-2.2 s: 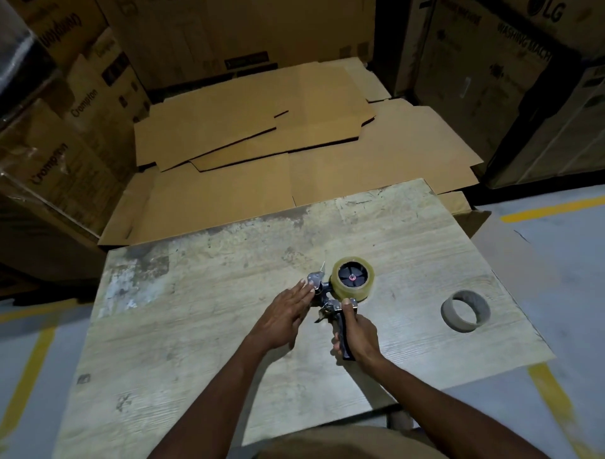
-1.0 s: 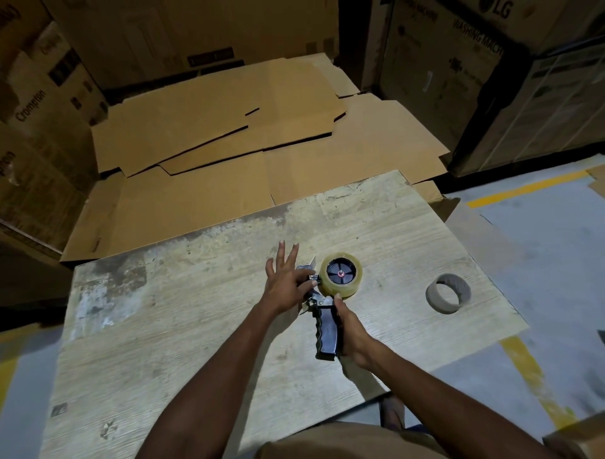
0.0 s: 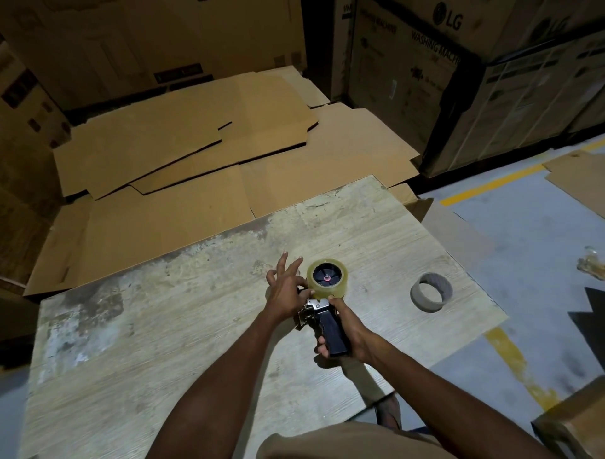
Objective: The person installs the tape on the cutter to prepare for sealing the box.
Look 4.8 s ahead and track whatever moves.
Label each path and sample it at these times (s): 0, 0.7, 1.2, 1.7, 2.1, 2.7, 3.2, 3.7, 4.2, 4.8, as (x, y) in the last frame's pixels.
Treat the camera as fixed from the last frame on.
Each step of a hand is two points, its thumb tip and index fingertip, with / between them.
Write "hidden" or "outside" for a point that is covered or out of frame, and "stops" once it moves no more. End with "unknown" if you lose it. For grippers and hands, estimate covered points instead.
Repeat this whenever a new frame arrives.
handheld tape dispenser with clear tape roll: (322, 303) (326, 302) (329, 302) (328, 303) (330, 302) (330, 301) (330, 300) (333, 302) (338, 295) (350, 273)
left hand: (313, 291)/(309, 290) (312, 292)/(311, 289) (309, 289)/(312, 289) (312, 294)/(313, 294) (319, 292)/(315, 294) (321, 292)/(314, 292) (315, 293)/(316, 292) (314, 295)/(316, 297) (320, 286)/(318, 290) (325, 263)/(321, 268)
right hand: (324, 300)/(316, 331) (337, 297)/(334, 327) (338, 298)/(335, 329) (336, 300)/(334, 330) (334, 294)/(331, 330) (334, 297)/(333, 329) (335, 298)/(336, 330) (335, 300)/(335, 329) (346, 286)/(340, 318) (357, 264)/(348, 291)

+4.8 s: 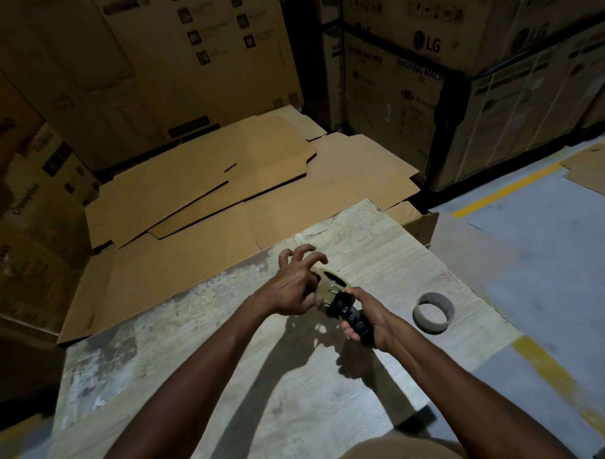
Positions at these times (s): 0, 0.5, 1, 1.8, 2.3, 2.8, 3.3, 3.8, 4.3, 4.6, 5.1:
handheld tape dispenser with clear tape roll: (338, 300) (346, 299) (350, 311) (352, 318) (347, 312) (346, 310) (345, 310) (345, 308) (334, 316) (322, 330) (341, 314)
left hand: (312, 292)/(309, 298) (302, 275)/(300, 280) (308, 281)/(308, 288) (315, 284)/(315, 294) (318, 281)/(315, 279) (314, 277)/(316, 287) (314, 284)/(314, 294) (315, 281)/(314, 291) (296, 286)/(300, 295) (282, 309)/(285, 318) (280, 325)/(282, 316)
right hand: (346, 291)/(339, 319) (360, 294)/(362, 323) (363, 303)/(372, 335) (364, 307)/(362, 338) (355, 299)/(374, 339) (355, 298)/(378, 339) (353, 295)/(371, 335) (343, 305)/(360, 337) (357, 307)/(334, 340) unknown

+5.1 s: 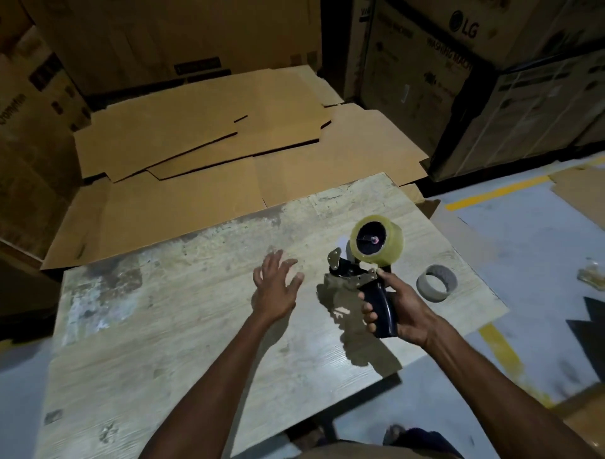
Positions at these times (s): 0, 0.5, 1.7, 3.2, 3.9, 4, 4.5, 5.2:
handheld tape dispenser with clear tape roll: (370, 267) (423, 299) (482, 410) (425, 413) (434, 427) (435, 425) (426, 432) (412, 414)
left hand: (299, 273)/(300, 266) (338, 291)/(354, 326) (401, 357)/(399, 385) (372, 376)/(383, 355) (367, 386)/(378, 353) (370, 386)/(378, 353) (370, 386)/(377, 352) (366, 387)/(371, 350)
right hand: (374, 271)/(359, 299) (442, 307)/(433, 343) outside (436, 435)/outside (454, 449)/outside (456, 444)/outside outside (426, 433)/outside

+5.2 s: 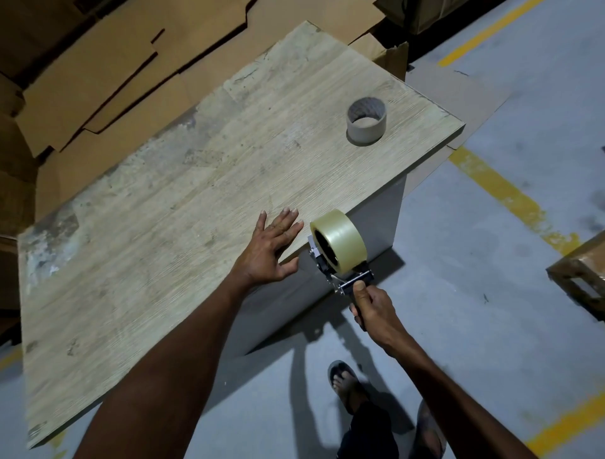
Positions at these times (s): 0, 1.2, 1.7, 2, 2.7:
handheld tape dispenser with clear tape roll: (341, 265) (403, 276) (416, 243) (377, 217) (238, 135)
left hand: (299, 255)/(299, 218) (301, 259)/(299, 218) (288, 278)/(278, 243) (260, 274)/(247, 262) (188, 202)/(166, 184)
right hand: (355, 278)/(355, 309) (420, 288)/(389, 315) (448, 249)/(401, 294) (406, 215)/(368, 272) (258, 126)/(229, 162)

